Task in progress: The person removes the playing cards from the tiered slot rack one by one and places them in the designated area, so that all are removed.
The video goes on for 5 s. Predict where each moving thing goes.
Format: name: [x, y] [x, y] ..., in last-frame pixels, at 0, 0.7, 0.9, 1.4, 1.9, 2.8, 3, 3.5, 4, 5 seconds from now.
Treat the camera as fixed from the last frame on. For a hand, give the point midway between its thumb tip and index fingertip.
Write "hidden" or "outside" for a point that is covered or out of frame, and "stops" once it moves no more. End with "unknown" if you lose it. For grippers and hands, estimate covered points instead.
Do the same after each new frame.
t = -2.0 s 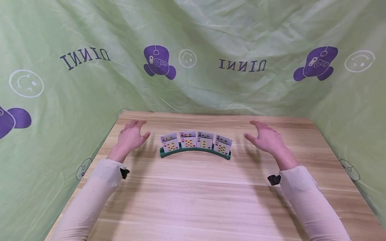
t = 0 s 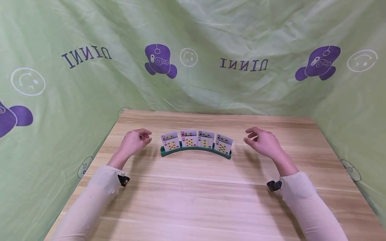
left hand: [150, 136] [150, 139] [150, 140] [151, 144] [153, 146] [156, 149] [157, 150] [158, 151] stops
right hand: [247, 136] [246, 137] [246, 139] [245, 140] [245, 142] [241, 146] [240, 146] [237, 148] [234, 149] [231, 148]

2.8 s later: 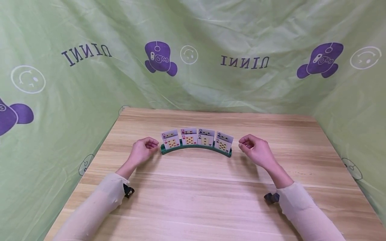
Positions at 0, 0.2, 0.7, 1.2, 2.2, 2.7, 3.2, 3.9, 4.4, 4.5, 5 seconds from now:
eight of clubs playing card: [223, 147] [223, 147] [223, 147] [223, 147] [222, 146] [222, 147] [225, 145] [227, 152] [231, 154] [233, 154] [239, 154]
right hand: [241, 145] [240, 145] [237, 147] [234, 147] [231, 147] [231, 147] [234, 145] [236, 145] [239, 145] [240, 145] [247, 144]

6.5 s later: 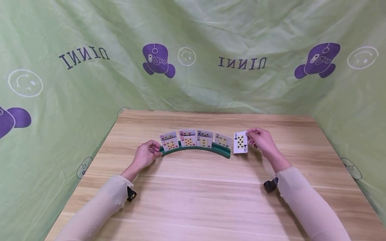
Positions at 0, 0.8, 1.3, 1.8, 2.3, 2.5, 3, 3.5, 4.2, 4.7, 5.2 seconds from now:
right hand: [249, 133] [247, 134] [247, 135] [249, 136] [248, 135] [248, 135] [248, 134] [247, 133] [245, 133] [243, 133] [241, 134]

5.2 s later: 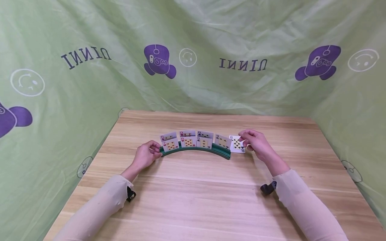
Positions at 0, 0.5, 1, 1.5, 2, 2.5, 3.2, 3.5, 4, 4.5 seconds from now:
four of spades playing card: [223, 141] [223, 141] [223, 141] [223, 141] [223, 142] [224, 141] [228, 139] [230, 139] [236, 140] [241, 140]
right hand: [241, 135] [238, 136] [235, 138] [232, 141] [232, 142] [233, 139] [237, 133] [239, 133] [243, 132] [249, 132]

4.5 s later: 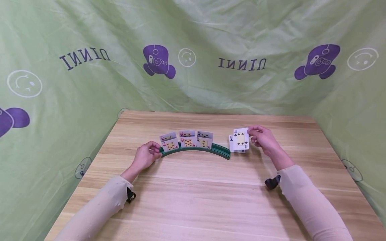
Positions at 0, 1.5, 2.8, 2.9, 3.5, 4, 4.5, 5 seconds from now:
four of spades playing card: [241, 139] [252, 141] [246, 143] stops
right hand: [249, 132] [259, 134] [254, 137] [254, 137] [252, 136] [247, 135] [243, 135] [238, 134]

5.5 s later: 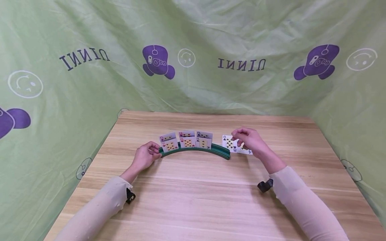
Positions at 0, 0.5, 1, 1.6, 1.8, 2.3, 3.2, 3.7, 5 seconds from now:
three of clubs playing card: [203, 143] [203, 143] [203, 143] [203, 143] [203, 143] [203, 143] [203, 144] [204, 144] [213, 151]
right hand: [234, 135] [230, 137] [224, 140] [219, 140] [218, 141] [214, 141] [211, 143] [212, 142] [218, 141]

